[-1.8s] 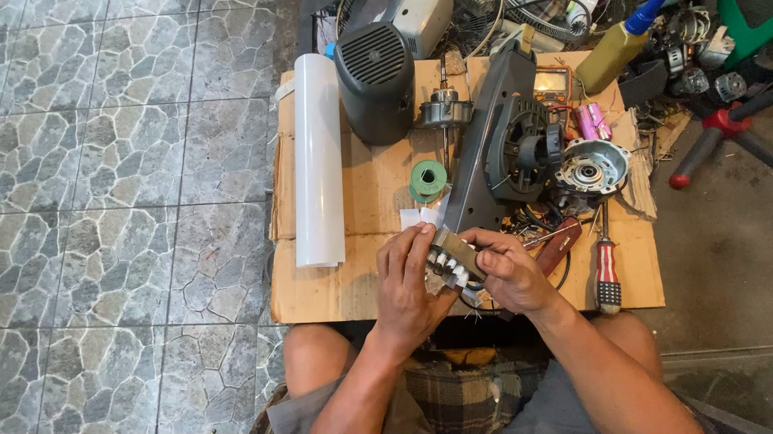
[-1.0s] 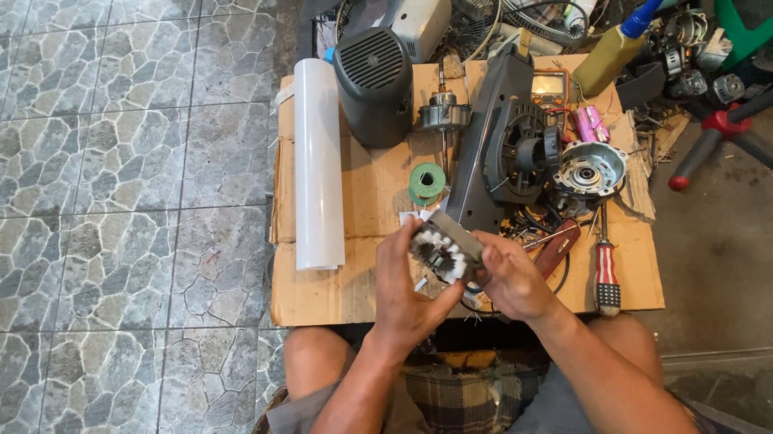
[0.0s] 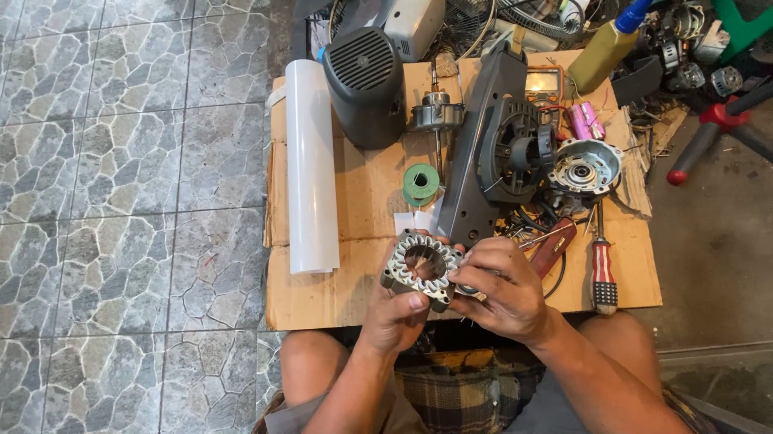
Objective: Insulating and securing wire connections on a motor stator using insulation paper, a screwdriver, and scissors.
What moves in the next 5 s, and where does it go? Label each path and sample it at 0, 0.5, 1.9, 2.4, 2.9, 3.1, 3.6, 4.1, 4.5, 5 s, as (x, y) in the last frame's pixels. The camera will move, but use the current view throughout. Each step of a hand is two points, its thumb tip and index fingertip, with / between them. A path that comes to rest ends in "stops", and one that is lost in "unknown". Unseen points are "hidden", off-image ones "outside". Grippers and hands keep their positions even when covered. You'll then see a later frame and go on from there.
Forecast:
motor stator with white slot liners: (423, 268) (427, 264) (417, 253) (418, 250) (406, 259) (398, 259) (377, 252) (380, 248) (386, 247) (402, 248)
clear-handled tester screwdriver: (546, 235) (546, 235) (546, 235) (546, 235) (546, 235) (546, 235) (508, 250) (516, 232) (539, 227) (499, 250)
left hand: (430, 301)/(423, 233) (422, 278)/(433, 237) (390, 244)/(423, 223) (404, 246)/(428, 225) (396, 278)/(426, 231) (389, 269)/(418, 226) (345, 249)/(387, 219) (354, 247)/(389, 215) (361, 249)/(393, 215) (373, 246)/(406, 214)
right hand: (446, 298)/(454, 276) (447, 303)/(455, 268) (434, 278)/(429, 280) (425, 276)/(430, 277) (440, 270)/(447, 262) (464, 243)/(469, 237) (525, 257)/(503, 245) (525, 240)/(517, 229) (528, 239)/(522, 225) (459, 257)/(464, 246)

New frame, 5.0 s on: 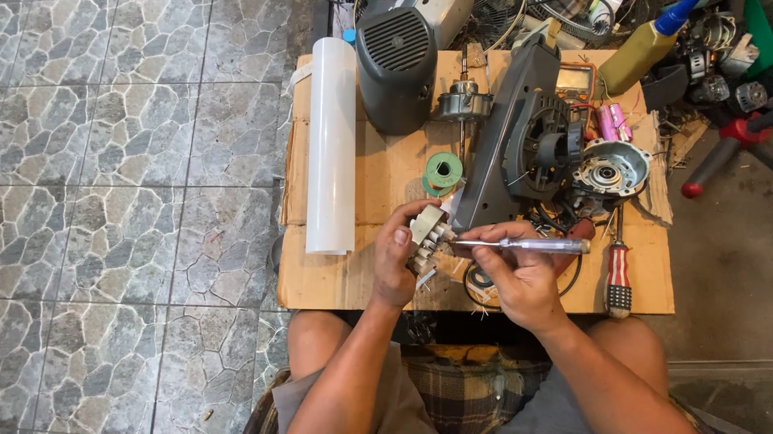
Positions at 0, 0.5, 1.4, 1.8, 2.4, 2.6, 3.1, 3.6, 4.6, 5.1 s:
motor stator with white slot liners: (428, 235) (431, 236) (441, 238) (447, 237) (452, 241) (449, 241) (431, 241) (410, 235) (429, 244) (426, 235)
clear-handled tester screwdriver: (525, 245) (515, 252) (510, 257) (502, 262) (506, 252) (509, 254) (542, 214) (510, 254) (544, 252) (544, 252)
left hand: (400, 230)/(433, 201) (404, 231)/(436, 203) (425, 235)/(445, 208) (434, 233)/(451, 209) (437, 234)/(454, 214) (433, 231)/(452, 213) (399, 230)/(444, 208) (367, 207)/(428, 195) (388, 212)/(440, 205) (371, 212)/(429, 196)
right hand: (483, 249)/(489, 239) (466, 258)/(480, 250) (462, 258)/(469, 251) (462, 263)/(461, 256) (464, 258)/(465, 252) (465, 260)/(467, 252) (499, 248)/(496, 242) (532, 263)/(523, 260) (447, 276)/(453, 258) (446, 269)/(451, 256)

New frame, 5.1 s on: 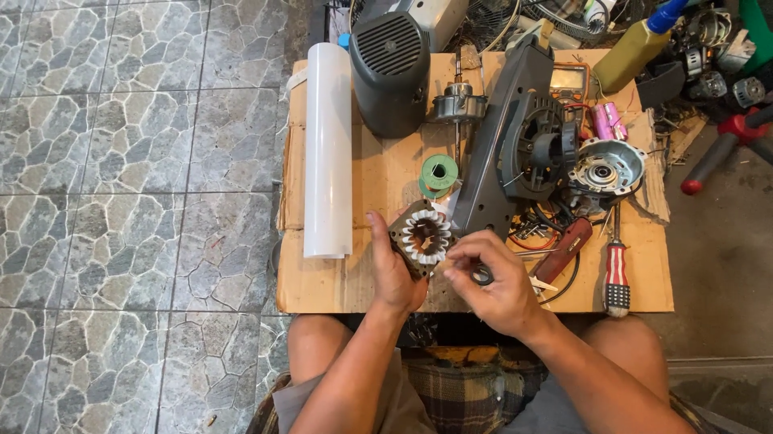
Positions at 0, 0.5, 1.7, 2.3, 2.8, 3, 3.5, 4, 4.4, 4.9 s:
motor stator with white slot liners: (423, 237) (434, 233) (421, 233) (410, 213) (407, 228) (400, 223) hidden hidden hidden hidden
black-handled scissors: (483, 275) hidden hidden hidden hidden hidden (480, 275) (484, 276) (498, 272) (540, 233)
small piece of white insulation paper: hidden hidden (444, 243) (458, 239) (468, 229) (463, 232) (427, 214) (428, 215) (424, 215) (436, 223)
left hand: (367, 215)/(425, 198) (403, 207)/(434, 188) (419, 216)/(413, 202) (420, 206)/(406, 192) (418, 229)/(409, 201) (460, 249)/(450, 216) (423, 225)/(424, 209) (423, 224)/(422, 213) (419, 221)/(421, 220) (429, 230)/(432, 228)
right hand: (443, 271)/(448, 258) (450, 261)/(466, 238) (437, 264)/(433, 260) (469, 245)/(468, 239) (481, 240)/(479, 233) (472, 243)/(470, 238) (492, 286)/(486, 258) (508, 292)/(496, 263) (510, 276)/(495, 262) (538, 236)/(590, 195)

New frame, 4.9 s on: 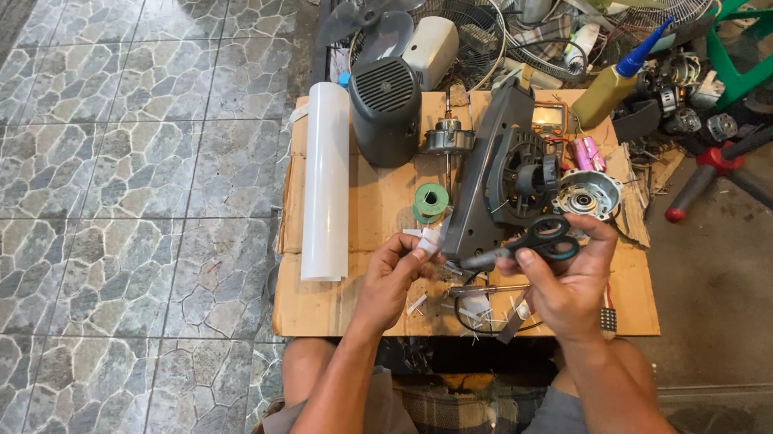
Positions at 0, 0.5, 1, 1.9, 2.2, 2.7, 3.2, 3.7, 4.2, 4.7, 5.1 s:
black-handled scissors: (522, 250) (454, 275) (452, 261) (451, 283) stops
left hand: (422, 250)/(425, 249) (435, 253)/(433, 254) (434, 254)/(430, 254) (416, 251)/(420, 237) stops
right hand: (524, 255)/(569, 217) (456, 293)/(449, 278) (461, 286)/(456, 257) (454, 315)/(444, 288) (456, 314)/(446, 287) (455, 314)/(447, 287) (453, 313)/(444, 286) stops

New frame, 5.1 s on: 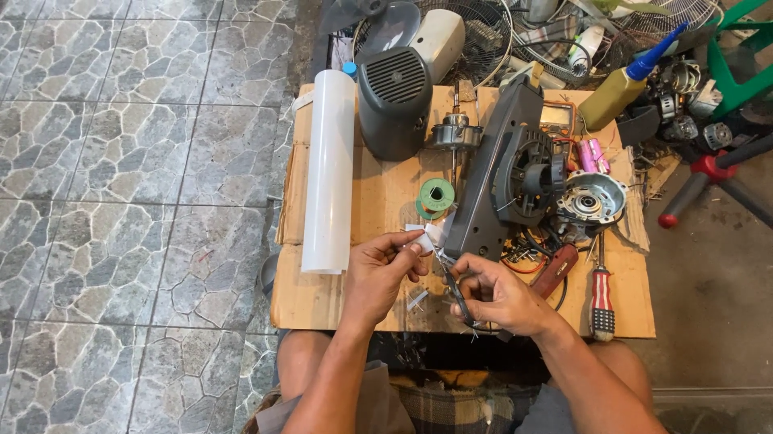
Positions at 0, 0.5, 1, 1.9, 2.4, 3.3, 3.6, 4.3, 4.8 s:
black-handled scissors: (452, 283) (452, 284) (456, 281) (473, 247) (467, 252) (446, 282) (444, 284) (446, 277) (448, 278)
small piece of white insulation paper: (424, 244) (426, 244) (426, 241) (467, 272) (438, 256) (436, 251) (444, 254) stops
left hand: (416, 249)/(421, 231) (416, 251)/(421, 232) (415, 249)/(420, 231) (464, 275)/(463, 271) (435, 256)/(431, 254) (439, 255)/(436, 244) (439, 255)/(443, 253) (450, 259)/(448, 252) (454, 261)/(451, 259)
right hand: (452, 311)/(450, 284) (452, 310)/(448, 285) (452, 305)/(450, 281) (476, 268)/(485, 242) (468, 270)/(477, 230) (464, 293)/(460, 254) (462, 290)/(457, 249) stops

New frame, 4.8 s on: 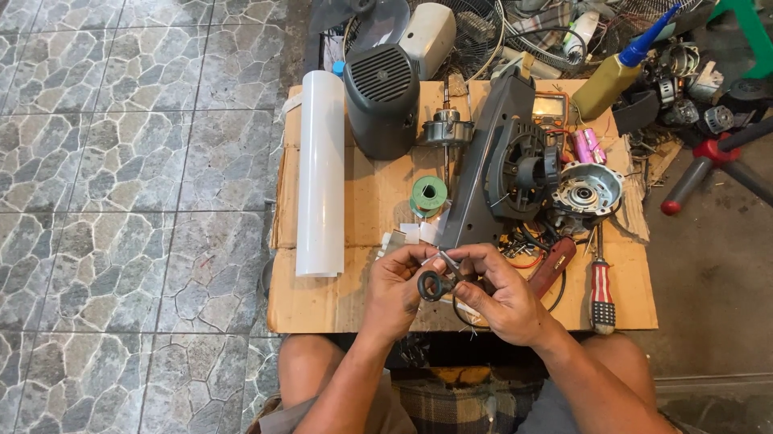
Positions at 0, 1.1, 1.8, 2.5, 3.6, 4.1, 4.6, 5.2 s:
black-handled scissors: (441, 277) (437, 273) (489, 248) (488, 251) (484, 256) (463, 274) (472, 276) (481, 258)
small piece of white insulation paper: (440, 254) (439, 255) (445, 256) (451, 264) (454, 271) (449, 273) (451, 270) (452, 278)
left hand: (446, 260)/(443, 258) (443, 263)/(440, 248) (440, 262)/(442, 247) (452, 270)/(450, 254) (457, 275)/(458, 261) (457, 274)/(457, 263) (447, 267)/(451, 274) (445, 265)/(449, 269)
right hand: (458, 283)/(450, 249) (455, 276)/(447, 250) (469, 275)/(459, 247) (466, 267)/(461, 262) (463, 269)/(462, 267) (460, 273)/(465, 275) (461, 279)/(457, 279) (462, 275)/(460, 271)

